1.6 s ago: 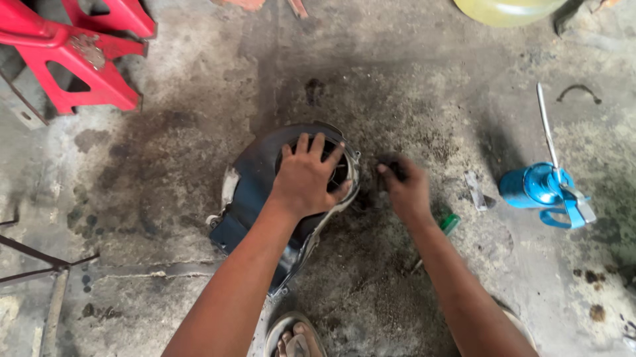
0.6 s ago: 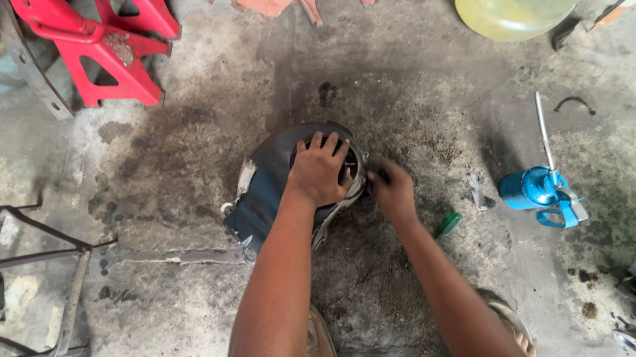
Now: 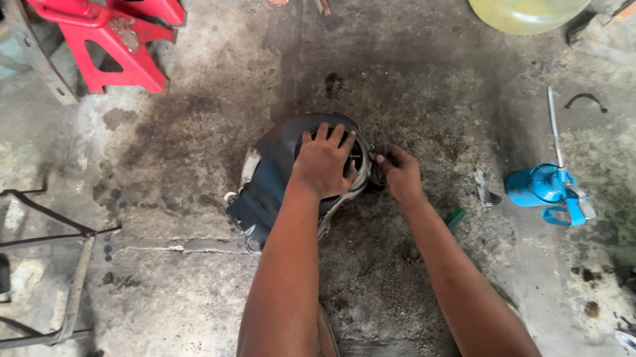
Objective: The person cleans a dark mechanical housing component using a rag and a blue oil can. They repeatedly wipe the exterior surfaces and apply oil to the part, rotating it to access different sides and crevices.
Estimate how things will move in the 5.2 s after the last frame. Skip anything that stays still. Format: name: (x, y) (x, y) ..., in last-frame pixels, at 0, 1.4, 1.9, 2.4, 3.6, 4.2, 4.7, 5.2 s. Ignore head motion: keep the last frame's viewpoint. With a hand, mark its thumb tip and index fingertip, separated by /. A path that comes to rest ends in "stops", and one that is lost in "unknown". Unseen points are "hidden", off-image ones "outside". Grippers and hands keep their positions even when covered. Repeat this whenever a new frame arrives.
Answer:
dark fan housing cover: (295, 181) (295, 182) (296, 181) (295, 180) (297, 177) (294, 179) (303, 177) (311, 169)
dark gray rag: (382, 166) (382, 176) (385, 175) (373, 186) (325, 251) (322, 237) (345, 219) (371, 190)
left hand: (351, 169)/(350, 132) (350, 167)/(350, 133) (350, 166)/(351, 134) (346, 162)/(349, 131) (348, 161)/(352, 133) (347, 160)/(351, 130) (355, 160)/(357, 130) (369, 134)/(357, 114)
right hand: (379, 156)/(381, 149) (376, 176)/(375, 164) (376, 168)/(376, 167) (361, 180)/(361, 182) (317, 245)/(321, 238) (314, 246)/(314, 235) (336, 216)/(339, 219) (358, 187)/(368, 180)

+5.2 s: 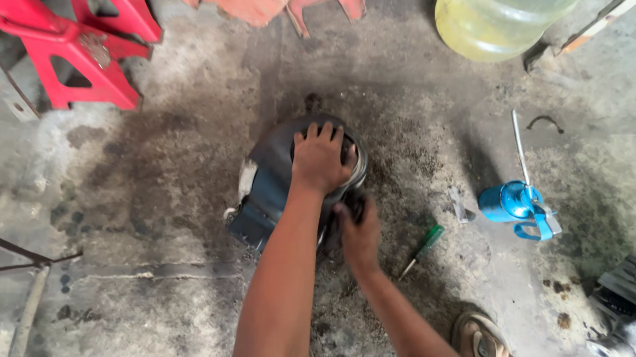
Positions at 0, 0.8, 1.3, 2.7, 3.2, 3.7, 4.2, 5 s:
dark fan housing cover: (292, 186) (296, 182) (295, 177) (299, 179) (302, 179) (300, 175) stops
dark gray rag: (353, 207) (362, 188) (359, 190) (354, 208) (342, 240) (339, 240) (348, 218) (340, 234)
right hand: (340, 205)/(350, 197) (355, 185)/(358, 182) (352, 185)/(360, 192) (346, 201)/(348, 203) (335, 234)/(334, 232) (330, 234)/(331, 236) (341, 214)/(343, 218) (337, 233)/(337, 234)

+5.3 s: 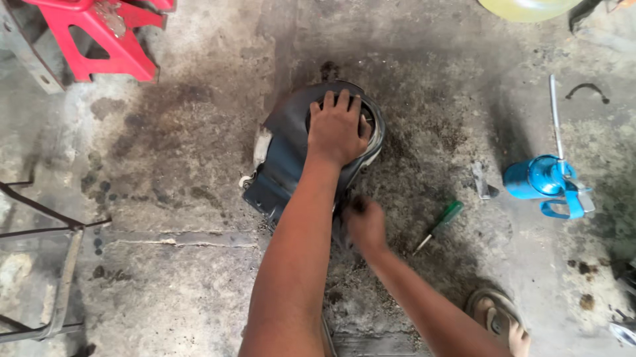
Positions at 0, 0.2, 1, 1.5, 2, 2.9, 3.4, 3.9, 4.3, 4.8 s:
dark fan housing cover: (310, 154) (310, 154) (308, 154) (305, 152) (306, 150) (308, 155) (308, 196) (351, 169) (374, 165) (392, 207)
dark gray rag: (354, 208) (351, 211) (356, 207) (338, 233) (354, 196) (352, 216) (504, 140) (438, 140) (443, 113) (479, 102)
left hand: (362, 121)/(354, 97) (362, 122)/(354, 97) (361, 122)/(351, 97) (357, 118)/(351, 96) (358, 117)/(352, 94) (370, 121)/(357, 97) (370, 172)/(350, 119) (314, 142)/(263, 152) (349, 146)/(282, 132) (378, 166)/(364, 173)
right hand: (347, 205)/(345, 210) (342, 211)/(344, 209) (346, 206)/(351, 213) (323, 225)/(327, 234) (353, 188)/(354, 188) (352, 208)/(352, 208) (529, 122)/(520, 120) (436, 127)/(437, 123) (432, 116)/(443, 102) (480, 93)/(483, 89)

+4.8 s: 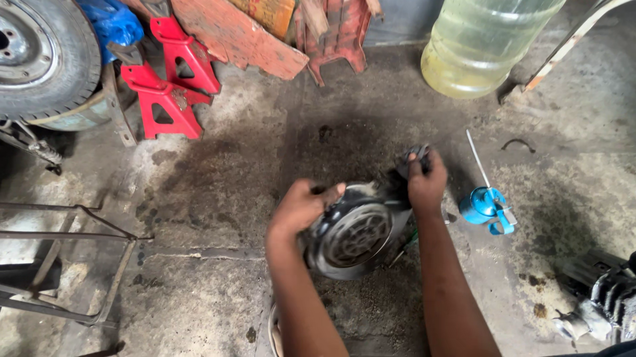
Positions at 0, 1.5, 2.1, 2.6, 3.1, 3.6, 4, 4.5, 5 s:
dark fan housing cover: (360, 228) (369, 162) (375, 158) (379, 164) (379, 162) (378, 156) (371, 173) (370, 153) (373, 150)
dark gray rag: (414, 162) (393, 170) (391, 184) (406, 176) (408, 172) (406, 167) (387, 191) (392, 150) (397, 165)
left hand: (342, 189)/(337, 200) (358, 173)/(350, 182) (370, 172)/(359, 173) (378, 175)/(366, 189) (384, 174)/(374, 177) (380, 167)/(369, 167) (365, 164)/(359, 169) (368, 153)/(374, 148) (378, 161)/(383, 150)
right hand: (413, 155)/(416, 154) (388, 176)/(381, 169) (389, 190)/(383, 187) (406, 189)/(405, 171) (408, 182)/(403, 167) (407, 179)/(400, 164) (386, 205)/(380, 188) (398, 179)/(387, 152) (402, 189)/(391, 171)

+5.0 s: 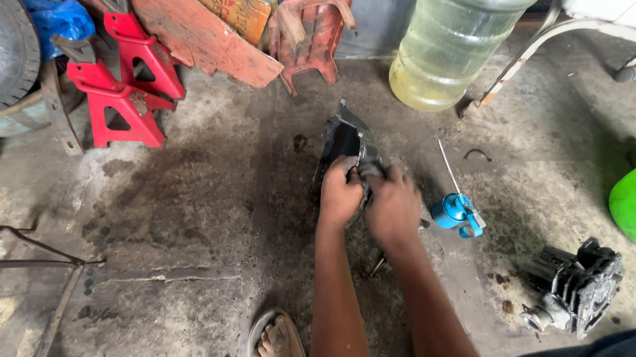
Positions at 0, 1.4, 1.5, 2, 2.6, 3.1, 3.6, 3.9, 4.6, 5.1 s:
dark fan housing cover: (348, 159) (345, 149) (356, 153) (360, 155) (350, 152) (348, 155) (349, 160) (342, 157) (341, 170) (353, 167)
dark gray rag: (373, 173) (380, 180) (403, 188) (410, 182) (376, 176) (374, 184) (387, 173) (365, 189) (365, 167) (374, 155)
left hand: (354, 170)/(358, 158) (365, 174)/(366, 168) (390, 180)/(384, 172) (401, 186)/(388, 187) (362, 179)/(346, 179) (353, 186)/(341, 183) (358, 189)/(344, 190) (356, 171)/(342, 174) (333, 140)/(342, 148) (360, 140)/(354, 149)
right hand: (379, 196)/(367, 178) (376, 204)/(375, 185) (395, 197)/(391, 185) (403, 194)/(402, 182) (382, 198)/(369, 177) (380, 208)/(370, 188) (389, 192)/(384, 171) (368, 211)/(361, 192) (378, 194)/(363, 167) (386, 179)/(370, 160)

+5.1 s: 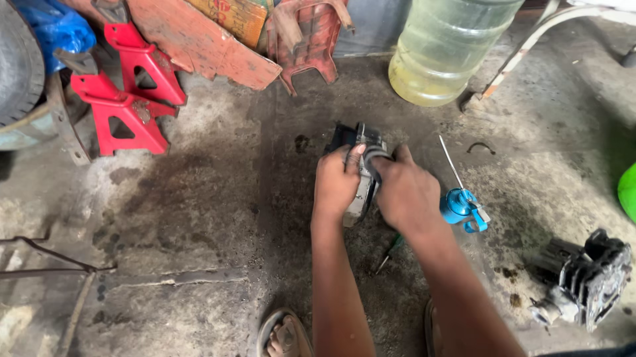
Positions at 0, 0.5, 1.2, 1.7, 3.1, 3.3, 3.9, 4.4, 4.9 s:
dark fan housing cover: (356, 171) (352, 174) (351, 175) (358, 180) (364, 194) (360, 179) (359, 168) (293, 178) (279, 169)
dark gray rag: (376, 159) (401, 171) (400, 163) (385, 165) (398, 160) (389, 163) (388, 155) (397, 184) (381, 181)
left hand: (362, 145)/(356, 153) (351, 140)/(355, 152) (353, 136)/(352, 146) (368, 137)/(361, 153) (390, 160)/(380, 170) (381, 144)/(372, 157) (356, 131)/(355, 136) (237, 158)/(264, 156) (196, 213)/(224, 170)
right hand: (388, 182)/(373, 163) (408, 188)/(388, 175) (408, 170)/(404, 161) (407, 189)/(381, 161) (395, 170)/(395, 166) (395, 195)/(386, 178) (392, 163)/(382, 150) (422, 158)/(414, 131) (386, 184)/(386, 176)

